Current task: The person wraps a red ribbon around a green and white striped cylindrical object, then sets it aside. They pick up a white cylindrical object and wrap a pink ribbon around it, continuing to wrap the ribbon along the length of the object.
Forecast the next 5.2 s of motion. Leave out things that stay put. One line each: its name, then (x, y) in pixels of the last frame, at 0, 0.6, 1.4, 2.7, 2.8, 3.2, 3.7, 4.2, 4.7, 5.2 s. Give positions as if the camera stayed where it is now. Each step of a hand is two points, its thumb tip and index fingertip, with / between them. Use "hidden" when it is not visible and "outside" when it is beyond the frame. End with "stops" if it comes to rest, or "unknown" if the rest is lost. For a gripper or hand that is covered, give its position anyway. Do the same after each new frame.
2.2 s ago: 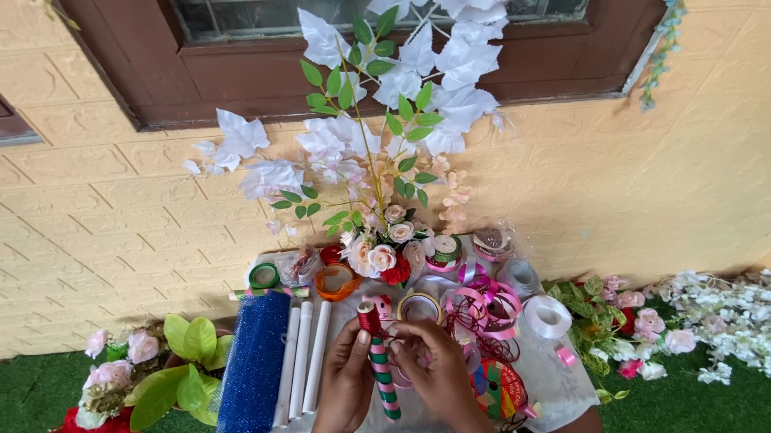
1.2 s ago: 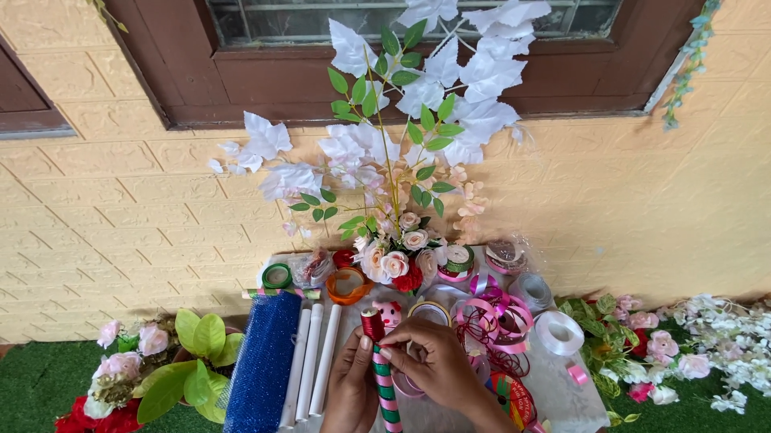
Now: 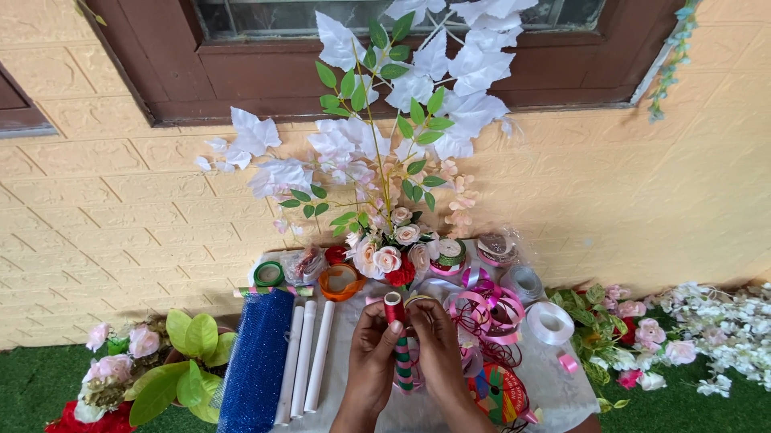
pink and green striped stick with red-wrapped tip: (400, 342) (414, 324) (443, 324) (421, 293) (420, 294) (420, 290) (418, 295) (413, 289) (409, 302) (412, 303)
left hand: (398, 324)/(393, 310) (398, 331)/(393, 310) (411, 345)/(413, 319) (402, 333)/(396, 314) (402, 332)/(395, 313) (401, 327)/(397, 309) (403, 326)/(404, 311) (404, 316)/(404, 307) (410, 320)/(406, 310) (411, 320)/(406, 306)
right hand: (411, 308)/(403, 312) (413, 309)/(409, 307) (416, 322)/(413, 316) (407, 332)/(402, 313) (408, 333)/(402, 313) (407, 324)/(404, 308) (414, 325)/(410, 302) (415, 314)/(420, 311) (417, 306)/(423, 314) (415, 303)/(431, 312)

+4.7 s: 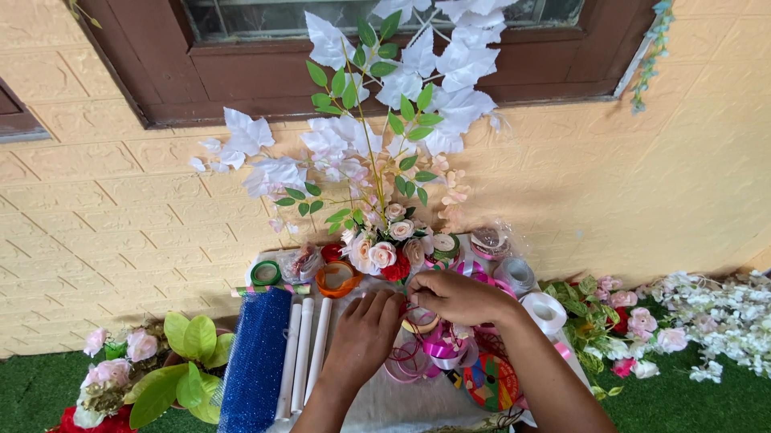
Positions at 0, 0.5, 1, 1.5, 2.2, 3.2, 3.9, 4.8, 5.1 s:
left hand: (404, 311)/(400, 301) (405, 312)/(400, 297) (406, 311)/(402, 293) (404, 307)/(398, 295) (400, 306)/(396, 286) (401, 314)/(398, 300) (400, 318)/(399, 300) (400, 323)/(397, 307) (400, 325)/(395, 308)
right hand: (411, 297)/(417, 306) (409, 295)/(424, 303) (409, 292)/(427, 300) (405, 286)/(413, 299) (400, 284)/(398, 290) (410, 291)/(404, 298) (414, 301)/(409, 295) (411, 303)/(406, 300) (410, 307)/(402, 300)

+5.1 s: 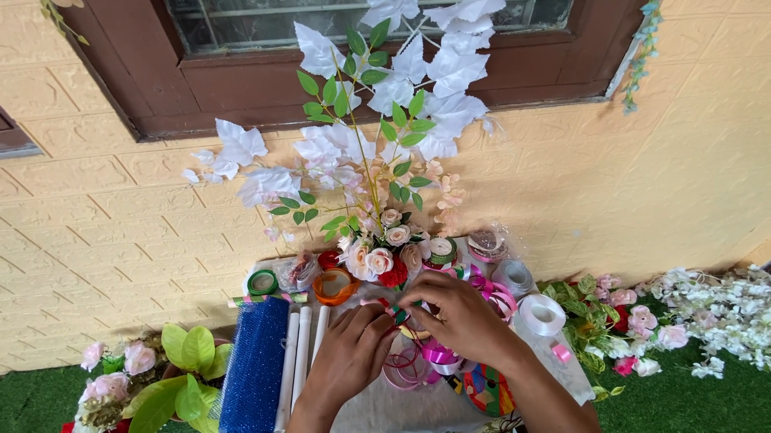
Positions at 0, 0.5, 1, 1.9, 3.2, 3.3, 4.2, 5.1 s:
pink and green striped stick with red-wrapped tip: (406, 312) (409, 309) (408, 307) (411, 301) (411, 296) (411, 297) (411, 299) (424, 315)
right hand: (406, 314)/(398, 308) (419, 316)/(415, 316) (407, 322)/(403, 312) (398, 314)/(395, 308) (402, 326)/(398, 314) (402, 320)/(398, 311) (394, 323)/(389, 310) (405, 317)/(389, 299)

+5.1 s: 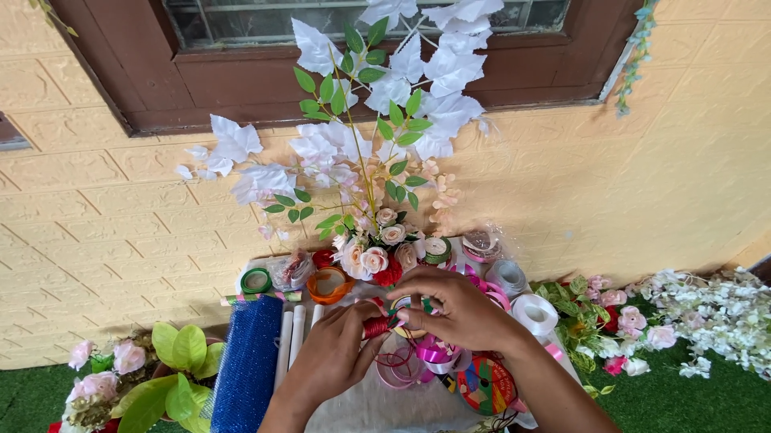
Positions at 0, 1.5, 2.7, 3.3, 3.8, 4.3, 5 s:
pink and green striped stick with red-wrapped tip: (419, 314) (410, 299) (410, 311) (407, 310) (407, 309) (406, 304) (401, 299)
left hand: (388, 338)/(380, 314) (399, 327)/(391, 310) (393, 334)/(381, 312) stops
right hand: (400, 315)/(384, 298) (398, 294)/(394, 283) (411, 320)/(390, 308) (389, 315)/(379, 305) (385, 315)/(379, 304) (396, 323)/(395, 307) (395, 325)/(400, 313)

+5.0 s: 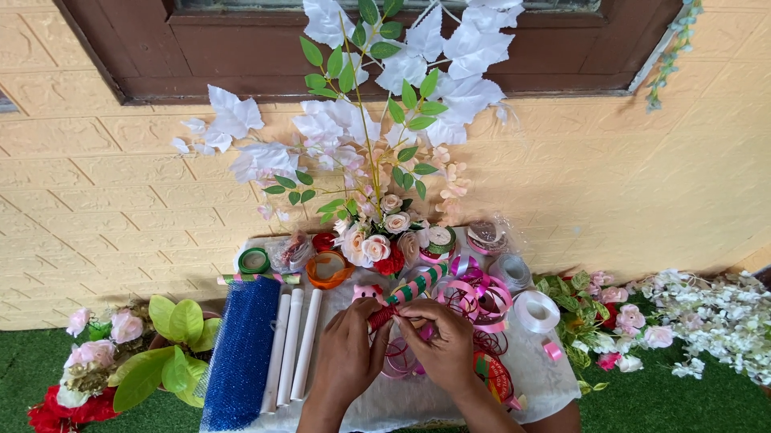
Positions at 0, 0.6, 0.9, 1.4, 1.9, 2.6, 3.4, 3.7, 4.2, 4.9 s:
left hand: (390, 325)/(380, 301) (391, 323)/(383, 304) (393, 325)/(384, 309) (392, 325)/(385, 310) (396, 326)/(389, 310) stops
right hand: (396, 321)/(402, 309) (395, 320)/(402, 307) (401, 321)/(409, 313) (398, 324)/(397, 317) (402, 320)/(403, 310) (404, 319)/(405, 315) (408, 310)/(405, 310) (408, 311)/(406, 306) (405, 316)/(401, 305) (404, 320)/(401, 312)

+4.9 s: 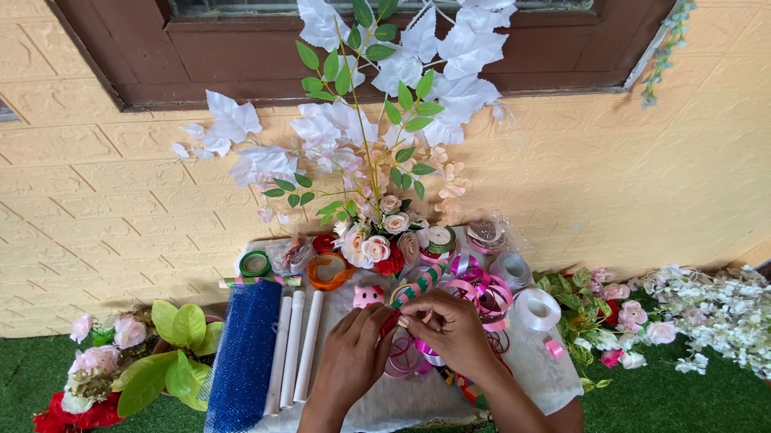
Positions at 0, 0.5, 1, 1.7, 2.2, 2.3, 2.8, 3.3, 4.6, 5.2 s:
pink and green striped stick with red-wrapped tip: (407, 296) (405, 291) (395, 295) (414, 342) (413, 340) (412, 338) (406, 336) (400, 334) (376, 359) (377, 367)
left hand: (395, 329)/(392, 311) (394, 329)/(387, 311) (388, 330)/(378, 315) (381, 351)/(377, 334) (377, 338)/(380, 324) (377, 336)/(379, 320) (375, 338)/(375, 320) (372, 334)/(372, 296) (365, 325)/(376, 313) (363, 326)/(372, 314)
right hand: (405, 320)/(402, 312) (404, 317)/(402, 304) (398, 318)/(395, 314) (403, 335)/(392, 321) (395, 355)/(390, 325) (393, 350)/(390, 326) (385, 329)/(385, 327) (381, 334)/(383, 329) (378, 341)/(373, 333) (380, 336)/(375, 319)

